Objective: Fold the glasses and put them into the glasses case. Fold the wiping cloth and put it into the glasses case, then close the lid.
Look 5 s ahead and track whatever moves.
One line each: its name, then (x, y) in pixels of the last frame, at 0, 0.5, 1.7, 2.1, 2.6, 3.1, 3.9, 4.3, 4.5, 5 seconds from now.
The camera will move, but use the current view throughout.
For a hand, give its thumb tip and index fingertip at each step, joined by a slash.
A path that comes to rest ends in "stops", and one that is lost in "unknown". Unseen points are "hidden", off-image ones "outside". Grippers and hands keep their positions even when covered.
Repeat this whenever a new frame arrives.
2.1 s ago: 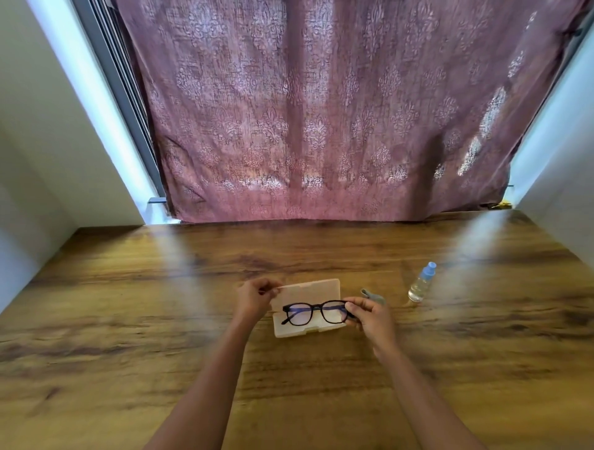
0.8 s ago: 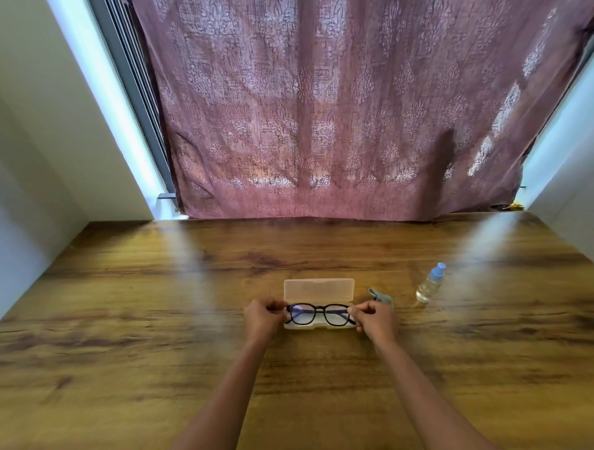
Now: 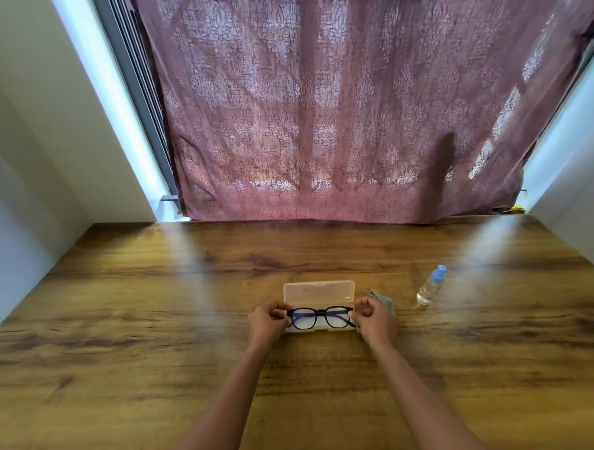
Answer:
black-framed glasses: (321, 316) (320, 317) (305, 303) stops
grey-green wiping cloth: (383, 301) (383, 301) hidden (387, 300) (386, 300) (380, 244) (372, 234) (361, 230) (358, 233) (368, 229)
left hand: (287, 322)/(291, 310) (288, 313)/(289, 307) (320, 270)/(319, 267) (372, 288)/(372, 280) (372, 299)/(377, 296) (357, 240)/(353, 250) (369, 221)/(374, 228) (356, 212)/(365, 213) (356, 214)/(357, 215) (358, 228)/(352, 207)
right hand: (348, 312)/(353, 304) (348, 313)/(350, 308) (365, 294)/(360, 292) (387, 300)/(391, 296) (391, 295)/(391, 293) (398, 225)/(395, 232) (364, 196)/(362, 193) (365, 212)/(371, 205) (363, 221)/(369, 205) (373, 228)/(370, 212)

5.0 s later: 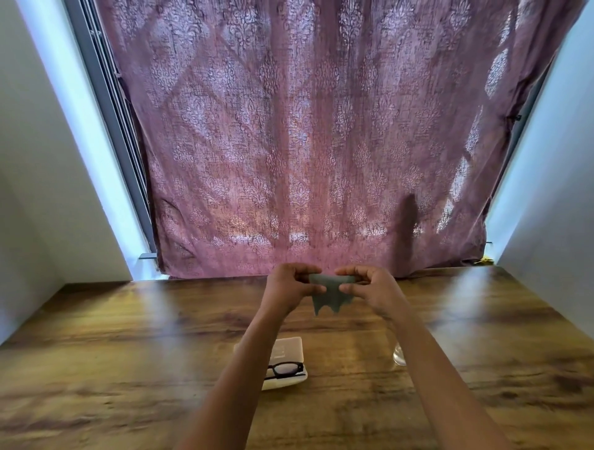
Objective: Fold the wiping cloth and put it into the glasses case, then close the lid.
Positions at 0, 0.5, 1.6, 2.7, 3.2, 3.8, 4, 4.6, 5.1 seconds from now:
grey-green wiping cloth: (331, 290) (334, 287) (335, 301) (335, 298) (335, 297) (321, 304) (315, 310) (311, 318) (271, 349)
left hand: (323, 289)/(318, 268) (324, 278)/(328, 280) (322, 291)/(325, 297) (325, 297)/(325, 291) (324, 295)/(324, 293) (271, 313)/(260, 308) (248, 334)/(232, 331) (240, 348)/(241, 347) (241, 347)/(245, 343)
right hand: (338, 289)/(334, 273) (340, 270)/(341, 278) (341, 294)/(339, 296) (351, 284)/(341, 287) (343, 292)/(346, 291) (323, 296)/(326, 293) (313, 303)/(315, 301) (312, 311)/(314, 308) (275, 341)/(275, 337)

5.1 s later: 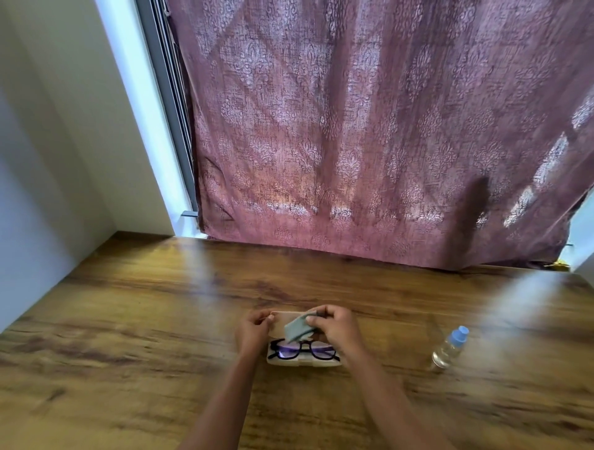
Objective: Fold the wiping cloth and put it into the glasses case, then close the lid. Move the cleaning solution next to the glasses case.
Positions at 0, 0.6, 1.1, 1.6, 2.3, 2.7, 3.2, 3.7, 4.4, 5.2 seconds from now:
translucent plastic glasses case: (304, 340) (306, 338) (307, 340) (309, 336) (324, 321) (329, 330) (325, 362) (321, 382) stops
grey-green wiping cloth: (302, 327) (310, 345) (314, 347) (316, 342) hidden hidden hidden hidden hidden hidden
left hand: (272, 318)/(275, 314) (273, 317)/(277, 315) (276, 319)/(281, 313) (269, 296)/(285, 308) (298, 315)/(292, 310) (302, 328)/(297, 320) (299, 357)/(293, 345) (298, 377)/(290, 368) (353, 327)/(345, 313) (426, 340)/(435, 328)
right hand: (307, 319)/(308, 316) (320, 339)/(322, 339) (341, 331)/(347, 328) (351, 313)/(344, 321) (349, 320)/(352, 328) (354, 335)/(359, 333) (353, 363)/(359, 355) (350, 380)/(358, 373) (431, 368)/(434, 366) (450, 356)/(458, 340)

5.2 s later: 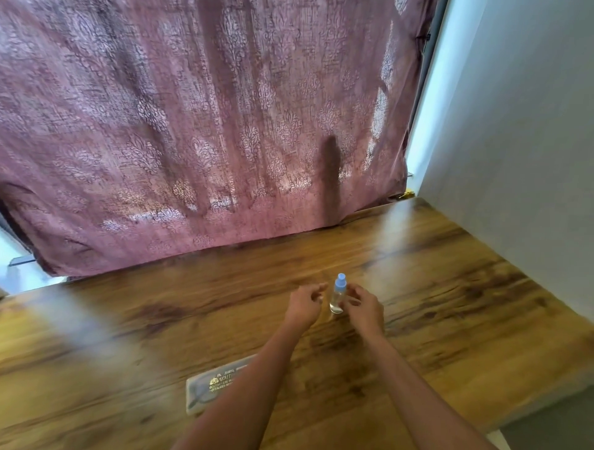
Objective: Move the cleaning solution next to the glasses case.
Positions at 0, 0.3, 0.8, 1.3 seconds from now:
small clear bottle with blue cap: (338, 294) (334, 296) (304, 317) (294, 340)
left hand: (318, 297)/(325, 283) (322, 300)/(327, 288) (296, 319)/(294, 310) (285, 339)/(283, 334)
right hand: (340, 302)/(344, 285) (339, 303)/(341, 286) (308, 324)/(310, 302) (301, 347)/(303, 321)

